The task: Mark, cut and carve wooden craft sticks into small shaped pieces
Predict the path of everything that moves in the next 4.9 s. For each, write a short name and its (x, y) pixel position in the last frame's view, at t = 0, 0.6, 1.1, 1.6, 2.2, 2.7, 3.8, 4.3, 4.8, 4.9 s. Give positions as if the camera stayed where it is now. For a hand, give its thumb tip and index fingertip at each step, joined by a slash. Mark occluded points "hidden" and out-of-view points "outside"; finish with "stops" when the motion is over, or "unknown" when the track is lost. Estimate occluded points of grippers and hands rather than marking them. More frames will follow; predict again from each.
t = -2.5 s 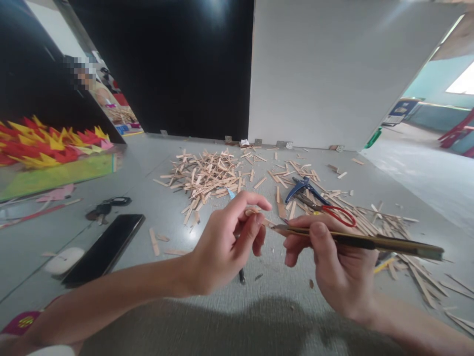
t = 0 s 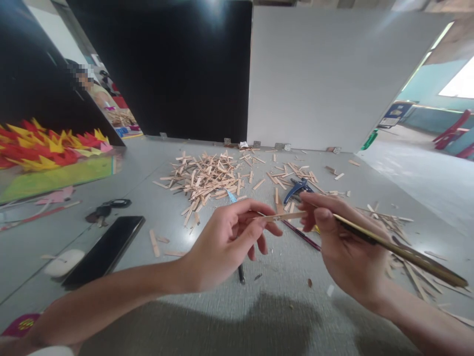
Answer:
slim yellow craft knife: (381, 244) (382, 284) (348, 303) (341, 307) (338, 302) (340, 302) (348, 300) (343, 302) stops
carved wooden craft stick: (281, 217) (269, 219) (271, 214) (275, 217) stops
left hand: (274, 219)/(276, 218) (277, 225)/(268, 232) (282, 236)/(280, 220) (278, 250)/(282, 226) (276, 256)/(283, 229) (276, 261)/(280, 226) (279, 258)/(280, 227) stops
right hand: (310, 208)/(296, 201) (311, 223)/(300, 216) (294, 252)/(288, 256) (299, 257)/(288, 254) (297, 257)/(287, 252) (298, 255)/(290, 257) (294, 253)/(283, 249) (293, 254)/(283, 256) stops

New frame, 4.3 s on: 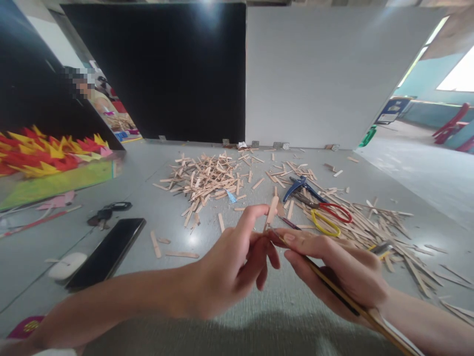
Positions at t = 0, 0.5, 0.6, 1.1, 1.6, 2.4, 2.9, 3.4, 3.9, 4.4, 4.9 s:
slim yellow craft knife: (339, 293) (337, 293) (336, 293) (339, 290) (326, 294) (332, 293) (332, 292) (332, 294) (347, 290) (337, 290) (315, 300)
left hand: (281, 252)/(277, 224) (280, 251)/(279, 224) (280, 253)/(280, 224) (281, 238)/(279, 229) (277, 238)/(270, 219) (280, 240)/(276, 223) (281, 237)/(275, 222) (284, 247)/(276, 223) (283, 245)/(280, 227) (274, 239)/(275, 218) (270, 248)/(273, 217)
right hand: (290, 249)/(280, 250) (290, 245)/(282, 250) (292, 247)/(283, 251) (285, 249)/(281, 252) (282, 255)/(275, 260) (287, 252)/(276, 255) (283, 253)/(275, 253) (288, 253)/(274, 259) (291, 247)/(285, 247) (289, 255)/(281, 253) (291, 274)/(277, 258)

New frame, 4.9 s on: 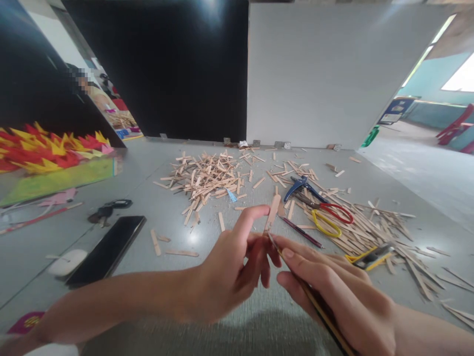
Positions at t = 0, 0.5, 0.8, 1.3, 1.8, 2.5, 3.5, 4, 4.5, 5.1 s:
slim yellow craft knife: (315, 302) (312, 303) (315, 301) (318, 297) (341, 294) (344, 293) (347, 298) (341, 299) (358, 298) (343, 292)
carved wooden craft stick: (273, 213) (274, 216) (274, 215) (280, 215) (278, 214) (282, 217) (288, 223) (287, 225) (282, 215) (285, 213)
left hand: (270, 248)/(273, 217) (270, 247)/(275, 221) (269, 245)/(275, 220) (270, 240)/(281, 218) (276, 236)/(282, 216) (277, 245)/(286, 220) (266, 260)/(289, 224) (266, 266)/(293, 224) (265, 233)/(282, 219) (273, 229)/(278, 244)
right hand: (291, 275)/(277, 259) (291, 279)/(275, 264) (287, 272)/(269, 264) (296, 266)/(278, 260) (304, 247)/(289, 256) (289, 249)/(289, 250) (294, 261)/(289, 270) (292, 261)/(288, 269) (300, 257)/(303, 271) (302, 249)/(295, 253)

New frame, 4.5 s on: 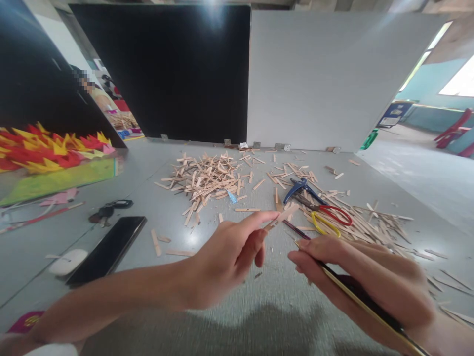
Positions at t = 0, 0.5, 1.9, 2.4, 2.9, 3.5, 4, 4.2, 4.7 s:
slim yellow craft knife: (355, 297) (341, 291) (330, 341) (320, 220) (331, 216) (324, 214) (318, 210) (316, 208) (290, 218)
carved wooden craft stick: (282, 217) (284, 214) hidden hidden hidden hidden hidden hidden (253, 207)
red-handled scissors: (331, 214) (331, 214) (331, 214) (329, 212) (328, 211) (320, 206) (323, 207) (325, 207) (330, 207)
left hand: (266, 233)/(281, 221) (273, 229)/(278, 245) (239, 210)/(237, 220) (239, 209)/(237, 217) (240, 211)/(239, 215) unknown
right hand: (299, 257)/(302, 271) (301, 250)/(294, 253) (307, 305)/(302, 327) (324, 226)/(316, 234) (331, 222)/(339, 224) (315, 212)/(318, 206) unknown

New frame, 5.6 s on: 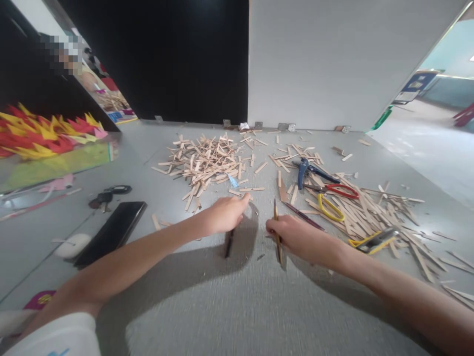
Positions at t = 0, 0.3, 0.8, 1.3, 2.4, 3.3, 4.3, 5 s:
slim yellow craft knife: (278, 232) (273, 246) (278, 192) (253, 233) (283, 191) (295, 215) (282, 218) (287, 198)
carved wooden craft stick: (247, 199) (247, 194) (238, 170) (235, 165) (252, 172) (257, 171) stops
flat wooden craft stick: (294, 226) (294, 226) hidden hidden hidden (277, 219) hidden hidden
black pen: (230, 242) (204, 221) stops
left hand: (237, 216)/(245, 201) (234, 213)/(245, 195) (225, 194)/(237, 176) (220, 189)/(234, 172) (229, 202)/(243, 201) (271, 242)/(272, 230) (283, 259)/(287, 232) (286, 274)/(292, 239)
right hand: (275, 231)/(275, 241) (278, 248)/(274, 259) (275, 196)/(272, 204) (253, 237)/(249, 246) (274, 186)/(274, 186) (290, 212)/(282, 202) (289, 218)/(277, 212) (289, 204)/(280, 200)

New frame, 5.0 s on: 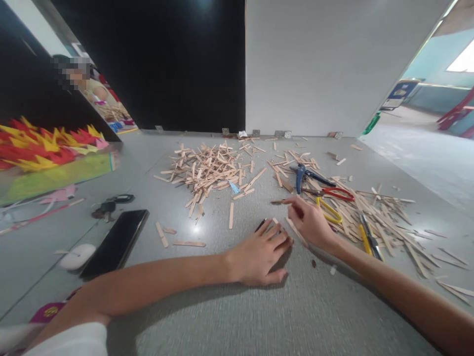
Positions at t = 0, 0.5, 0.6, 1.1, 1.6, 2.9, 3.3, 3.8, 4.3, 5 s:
flat wooden craft stick: hidden hidden hidden (277, 237) (272, 237) (267, 237) stops
black pen: (260, 225) (252, 239) (257, 236) (311, 224) (302, 228) (305, 228) (304, 227) (304, 228) (304, 223) (304, 229)
left hand: (290, 277)/(294, 242) (298, 309)/(298, 274) (297, 305)/(296, 270) (288, 292)/(281, 249) (290, 295)/(281, 249) (291, 293)/(280, 255) stops
right hand: (289, 208)/(280, 205) (275, 232)/(260, 224) (279, 229)/(268, 229) (281, 221)/(283, 227) (269, 231)/(283, 237) (268, 230)/(286, 240) stops

